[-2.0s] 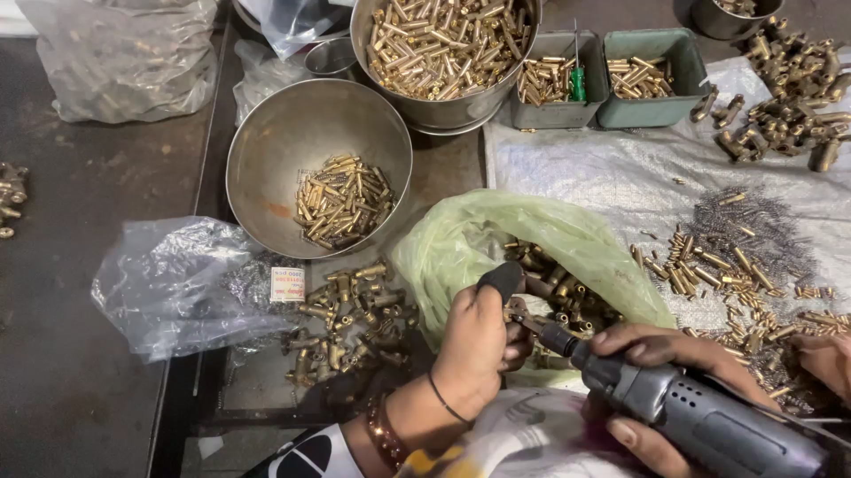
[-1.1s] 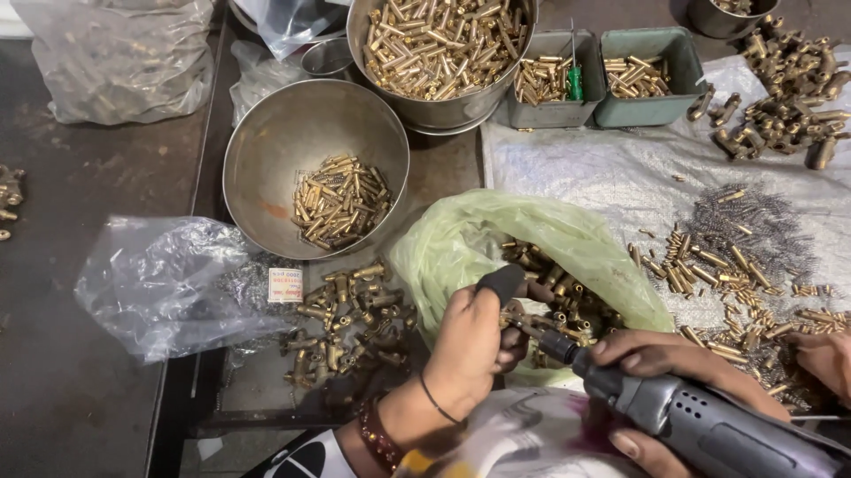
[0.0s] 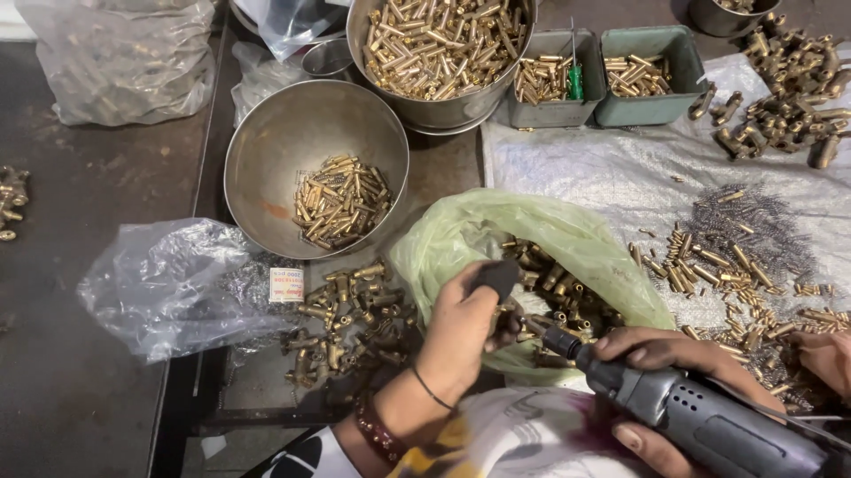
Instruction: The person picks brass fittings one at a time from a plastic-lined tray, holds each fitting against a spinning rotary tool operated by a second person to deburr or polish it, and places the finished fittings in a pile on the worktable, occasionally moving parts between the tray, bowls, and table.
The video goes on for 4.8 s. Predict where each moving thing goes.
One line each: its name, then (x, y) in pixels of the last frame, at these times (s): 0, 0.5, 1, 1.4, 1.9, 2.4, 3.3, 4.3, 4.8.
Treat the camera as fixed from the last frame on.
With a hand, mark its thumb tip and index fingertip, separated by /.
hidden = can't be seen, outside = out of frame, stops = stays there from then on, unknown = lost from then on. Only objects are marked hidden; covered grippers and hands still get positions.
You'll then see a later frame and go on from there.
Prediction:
grey and black rotary tool: (682, 408) (636, 396) (589, 405) (591, 407) (600, 405) (602, 407) (633, 402) (669, 368) (638, 422)
brass fitting: (509, 316) (454, 262) hidden hidden hidden hidden hidden hidden hidden
left hand: (494, 288)/(511, 267) (442, 241)/(472, 238) (330, 174)/(330, 158) (324, 206)/(315, 199) (359, 274)/(380, 257) (494, 296)/(493, 284) (506, 276)/(509, 288) (503, 284)/(526, 306) (511, 289)/(535, 312)
right hand: (610, 418)/(636, 359) (569, 398)/(577, 345) (577, 392)/(553, 352) (573, 392)/(548, 358) (583, 382)/(551, 346) (574, 397)/(548, 348) (565, 404)/(569, 349) (603, 386)/(608, 328) (593, 422)/(584, 383)

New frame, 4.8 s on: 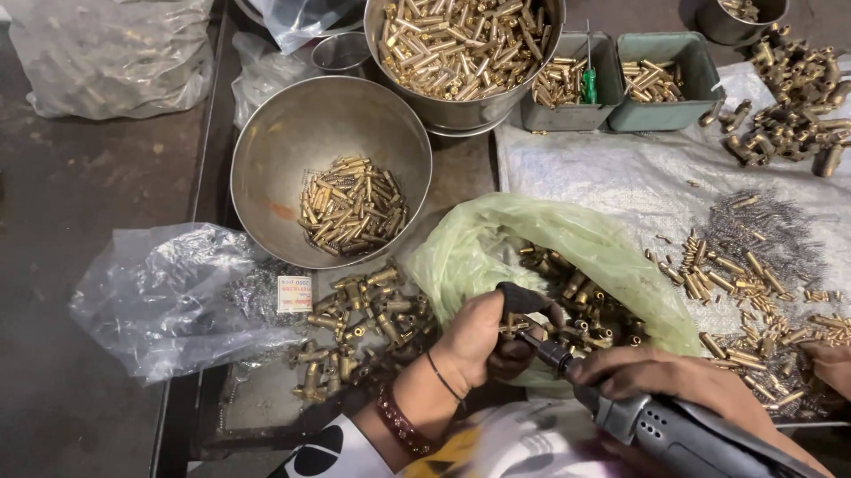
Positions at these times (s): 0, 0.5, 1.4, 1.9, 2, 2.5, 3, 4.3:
grey and black rotary tool: (672, 433) (650, 441) (696, 342) (691, 354) (690, 352) (632, 388) (613, 400) (605, 396)
brass fitting: (513, 325) (508, 326) (510, 323) (497, 313) (487, 313) (479, 309) (468, 304) hidden
left hand: (526, 295)/(552, 318) (519, 294)/(549, 324) (503, 291)/(537, 296) (495, 274)/(525, 299) (485, 281)/(514, 294) (495, 300)/(500, 309) (467, 249)/(511, 292) (357, 288)/(359, 291)
right hand: (623, 433)/(613, 393) (631, 452)/(595, 415) (642, 347)/(617, 304) (637, 366)/(629, 318) (630, 370)/(633, 320) (568, 393)/(567, 335) (585, 385)/(562, 341) (591, 381)/(566, 347)

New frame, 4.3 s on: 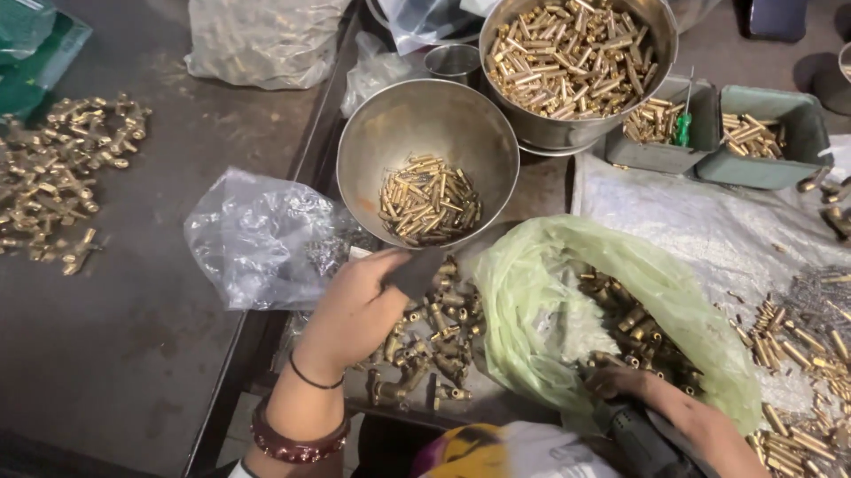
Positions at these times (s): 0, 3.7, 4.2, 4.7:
green printed rice bag: (29, 56) (257, 104) (274, 102) (298, 96)
left hand: (425, 269)/(424, 275) outside (368, 118)/(368, 78) (402, 166)/(397, 88)

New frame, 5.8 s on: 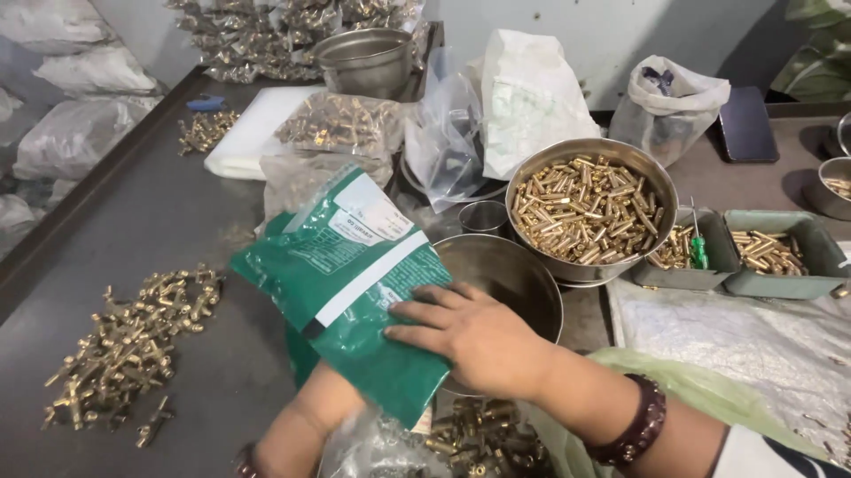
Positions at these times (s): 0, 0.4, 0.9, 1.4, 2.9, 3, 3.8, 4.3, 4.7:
green printed rice bag: (352, 285) (354, 268) (363, 242) (363, 244) (327, 229) stops
steel bowl partly filled with brass pins: (495, 299) (495, 299) (492, 336) (530, 333) (428, 277) stops
left hand: (393, 373)/(403, 332) (397, 321)/(372, 274) (375, 286)/(390, 245) (444, 315)/(453, 291) outside outside outside outside outside
right hand: (448, 368)/(386, 334) (411, 413)/(392, 359) (540, 426)/(533, 412) (604, 464)/(569, 417) unknown

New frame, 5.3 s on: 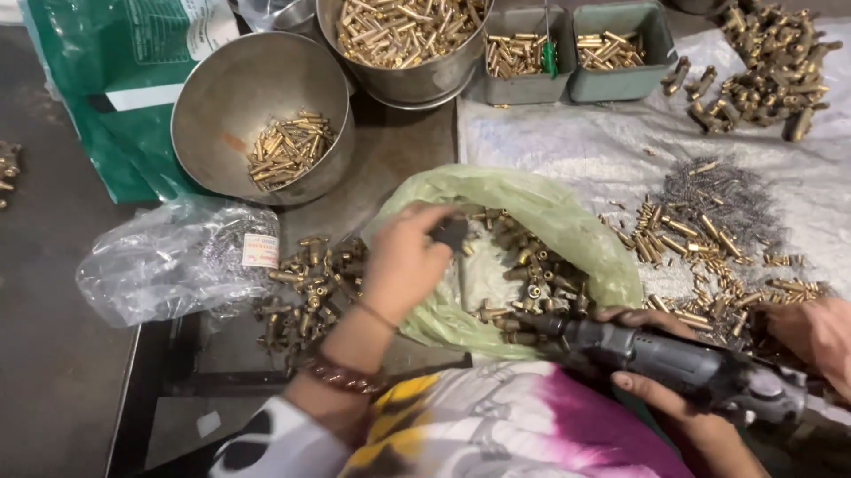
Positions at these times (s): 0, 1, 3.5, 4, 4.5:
grey and black rotary tool: (672, 361) (741, 359) (723, 328) stops
left hand: (436, 246)/(457, 212) (523, 218)/(551, 193) unknown
right hand: (613, 375)/(620, 322) (677, 352)/(705, 306) (654, 314)/(684, 272) stops

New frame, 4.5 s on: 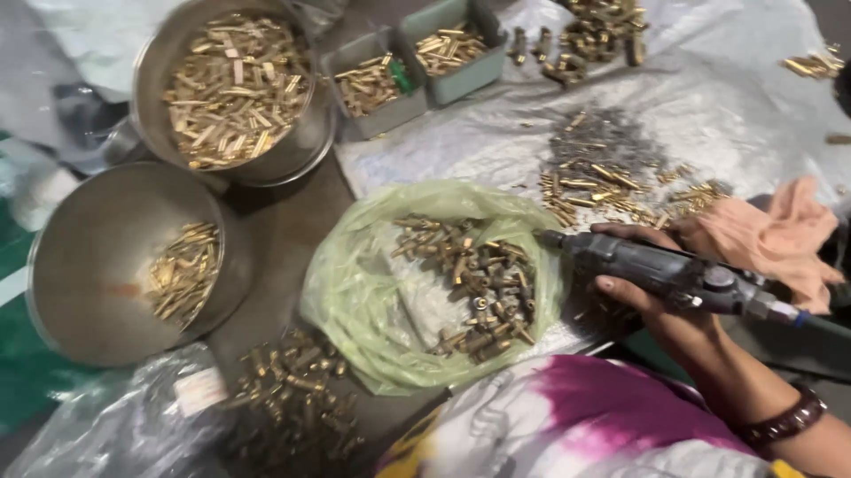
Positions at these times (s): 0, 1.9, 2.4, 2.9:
grey and black rotary tool: (658, 271) hidden hidden (626, 208)
brass fitting: hidden (139, 425) (228, 424) (223, 428)

